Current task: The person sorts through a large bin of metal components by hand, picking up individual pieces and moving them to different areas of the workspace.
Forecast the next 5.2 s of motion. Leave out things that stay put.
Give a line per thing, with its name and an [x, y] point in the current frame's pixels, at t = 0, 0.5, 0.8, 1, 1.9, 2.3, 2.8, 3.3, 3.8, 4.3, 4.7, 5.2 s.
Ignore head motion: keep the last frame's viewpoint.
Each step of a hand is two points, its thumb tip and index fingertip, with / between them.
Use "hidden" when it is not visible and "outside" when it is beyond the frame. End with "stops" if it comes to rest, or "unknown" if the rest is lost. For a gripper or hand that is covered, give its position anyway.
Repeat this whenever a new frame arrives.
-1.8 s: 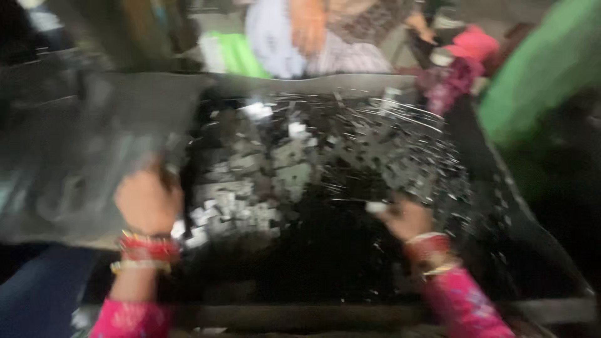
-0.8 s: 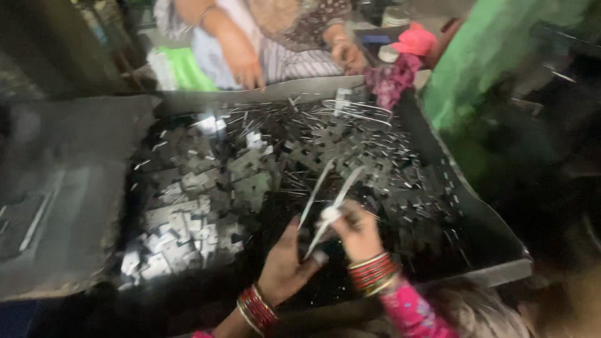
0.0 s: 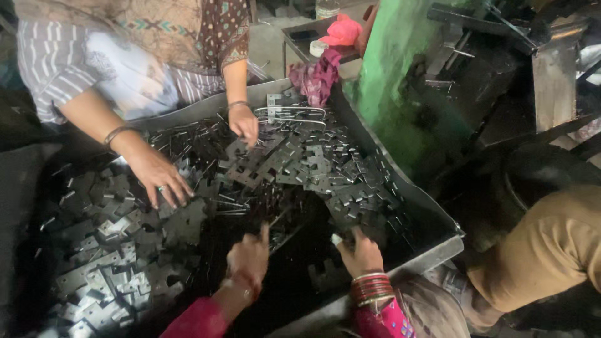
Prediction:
U-shaped wire rake: [285, 228] [232, 276] [309, 239] [293, 257] [245, 238] [223, 269] [308, 202] [342, 208] [268, 235] [366, 239] [324, 245] [257, 229]
left hand: [257, 250]/[262, 226] [169, 297]/[198, 268] [264, 256]/[266, 233] [248, 265]/[249, 247] [189, 283]/[191, 267] [156, 300]/[164, 273] [275, 223]/[279, 199] [315, 223]/[318, 202] [246, 256]/[256, 229] [340, 239]/[369, 225] [271, 251]/[302, 228] [216, 252]/[231, 221]
right hand: [337, 240]/[350, 226] [320, 229]/[330, 221] [276, 262]/[285, 236] [247, 289]/[268, 252] [205, 263]/[223, 228] [218, 294]/[228, 258] [425, 138]/[440, 118] [547, 93]/[568, 73] [550, 89]/[566, 70] [548, 99]/[569, 77] [556, 94]/[569, 82] [293, 277]/[303, 273]

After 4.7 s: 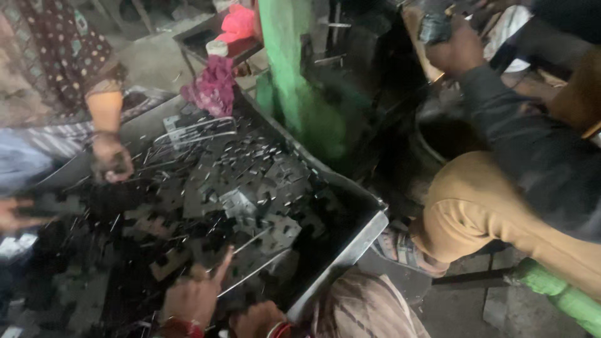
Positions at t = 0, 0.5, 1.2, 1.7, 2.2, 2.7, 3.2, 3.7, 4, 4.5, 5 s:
U-shaped wire rake: [249, 263] [168, 272] [112, 311] outside outside outside [89, 327] [94, 329] outside outside outside
left hand: [202, 283]/[230, 247] [138, 308]/[147, 267] outside/[105, 324] outside/[131, 323] outside outside outside outside outside outside outside
right hand: [428, 44]/[436, 30] [223, 309]/[236, 299] [227, 319]/[239, 303] [181, 326]/[172, 311] [137, 330]/[112, 311] [209, 307]/[197, 278] [209, 298]/[220, 276] [209, 298]/[218, 273] [200, 308]/[209, 287] [197, 310]/[205, 284] [183, 320]/[194, 289]

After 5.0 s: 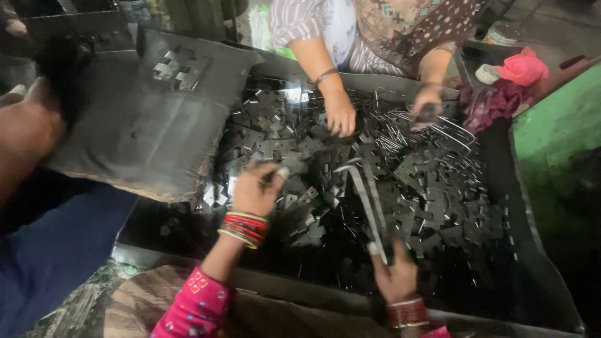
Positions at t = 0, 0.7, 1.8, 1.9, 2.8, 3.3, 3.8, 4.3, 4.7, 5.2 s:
U-shaped wire rake: [366, 207] [258, 219] stops
notched metal hinge: hidden [276, 170] [305, 194] [307, 198] [335, 210] [177, 130] [135, 132] stops
notched metal hinge: hidden hidden hidden hidden hidden hidden hidden [304, 191] [305, 168] [345, 226]
left hand: [285, 177]/[282, 169] [271, 176]/[270, 163] [297, 201]/[299, 193] [300, 203]/[301, 197] [328, 225]/[326, 205] [192, 126]/[169, 107] [323, 220]/[316, 213] [294, 170]/[300, 180] [294, 173]/[299, 161] [345, 242]/[343, 214]
right hand: [370, 246]/[387, 235] [378, 265]/[388, 245] [375, 226]/[373, 219] [359, 232]/[358, 225] [354, 230]/[346, 222] [373, 270]/[371, 254] [465, 240]/[425, 218] [348, 225]/[363, 241] [378, 220]/[384, 221] [359, 218]/[348, 217]

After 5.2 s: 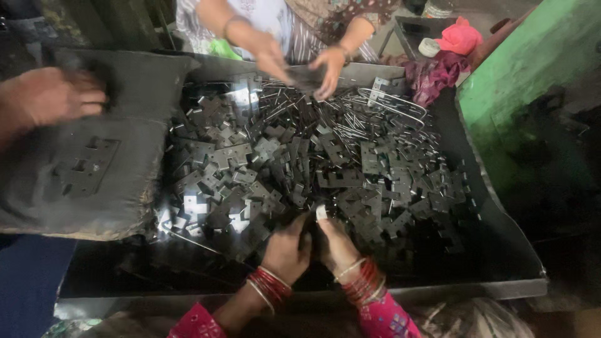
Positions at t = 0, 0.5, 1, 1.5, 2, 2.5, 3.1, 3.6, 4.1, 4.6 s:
notched metal hinge: [312, 225] [97, 144] [97, 165] [97, 165] [97, 165] [97, 165] hidden hidden hidden hidden
notched metal hinge: hidden hidden hidden hidden [287, 203] [301, 196] [234, 160] [117, 139] [107, 141] hidden
left hand: [313, 241]/[307, 214] [95, 158]/[89, 160] [234, 185]/[235, 183] [293, 232]/[292, 225] [275, 192]/[283, 185] [289, 212]/[291, 191] [237, 178]/[234, 159] [165, 151]/[138, 133] [273, 205]/[273, 192] [276, 179]/[275, 168]
right hand: [325, 215]/[315, 215] [354, 219]/[372, 205] [361, 209]/[365, 200] [380, 213]/[384, 206] [369, 214]/[375, 206] [352, 214]/[344, 210] [367, 221]/[381, 219] [389, 207]/[387, 201] [411, 207]/[400, 199] [314, 233]/[308, 220]

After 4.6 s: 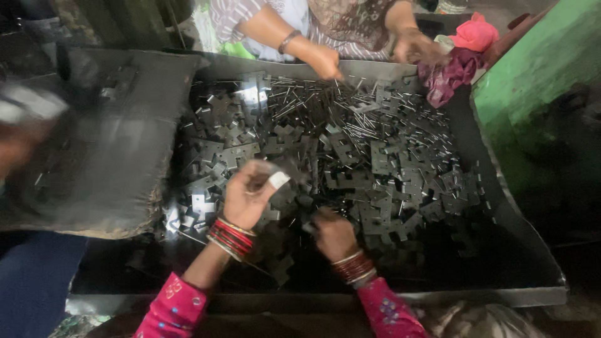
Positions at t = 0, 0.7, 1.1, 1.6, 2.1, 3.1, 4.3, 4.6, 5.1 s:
notched metal hinge: [277, 174] [325, 212] [266, 156] [108, 152] [111, 158] hidden hidden hidden hidden
notched metal hinge leaf: hidden hidden hidden [370, 212] [423, 208] [351, 199] hidden hidden hidden
notched metal hinge: hidden hidden hidden hidden hidden hidden [317, 212] [295, 197] [280, 182]
left hand: [276, 178]/[275, 167] [319, 233]/[319, 218] [250, 171]/[244, 154] [136, 147]/[103, 128] [266, 204]/[265, 195] [268, 202]/[273, 188] [321, 230]/[314, 203] [287, 200]/[287, 189] [275, 199]/[273, 193]
right hand: [316, 232]/[310, 218] [342, 218]/[336, 210] [367, 239]/[375, 210] [393, 212]/[394, 203] [423, 204]/[412, 194] [336, 203]/[341, 198] [333, 213]/[331, 215] [346, 211]/[330, 208] [332, 213]/[334, 205]

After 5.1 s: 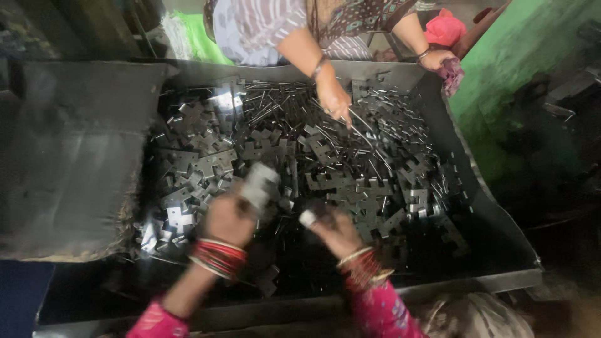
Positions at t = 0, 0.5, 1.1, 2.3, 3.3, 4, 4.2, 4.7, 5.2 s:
notched metal hinge: [258, 188] [91, 148] hidden hidden hidden hidden hidden hidden hidden
notched metal hinge: hidden hidden [434, 185] [267, 181] [66, 163] hidden hidden hidden hidden
notched metal hinge: hidden hidden hidden hidden hidden [259, 191] [298, 216] [77, 156] [66, 166]
left hand: [254, 205]/[252, 199] [99, 159]/[64, 137] [267, 262]/[263, 239] [249, 206]/[247, 192] [259, 214]/[259, 209] [245, 188]/[250, 180] [287, 217]/[287, 206] [86, 173]/[66, 159] [247, 208]/[238, 189]
right hand: [314, 216]/[316, 207] [363, 207]/[380, 204] [434, 182]/[428, 171] [312, 221]/[320, 203] [335, 203]/[341, 200] [359, 191]/[346, 192] [316, 210]/[306, 216] [345, 222]/[354, 208] [387, 194]/[386, 182]

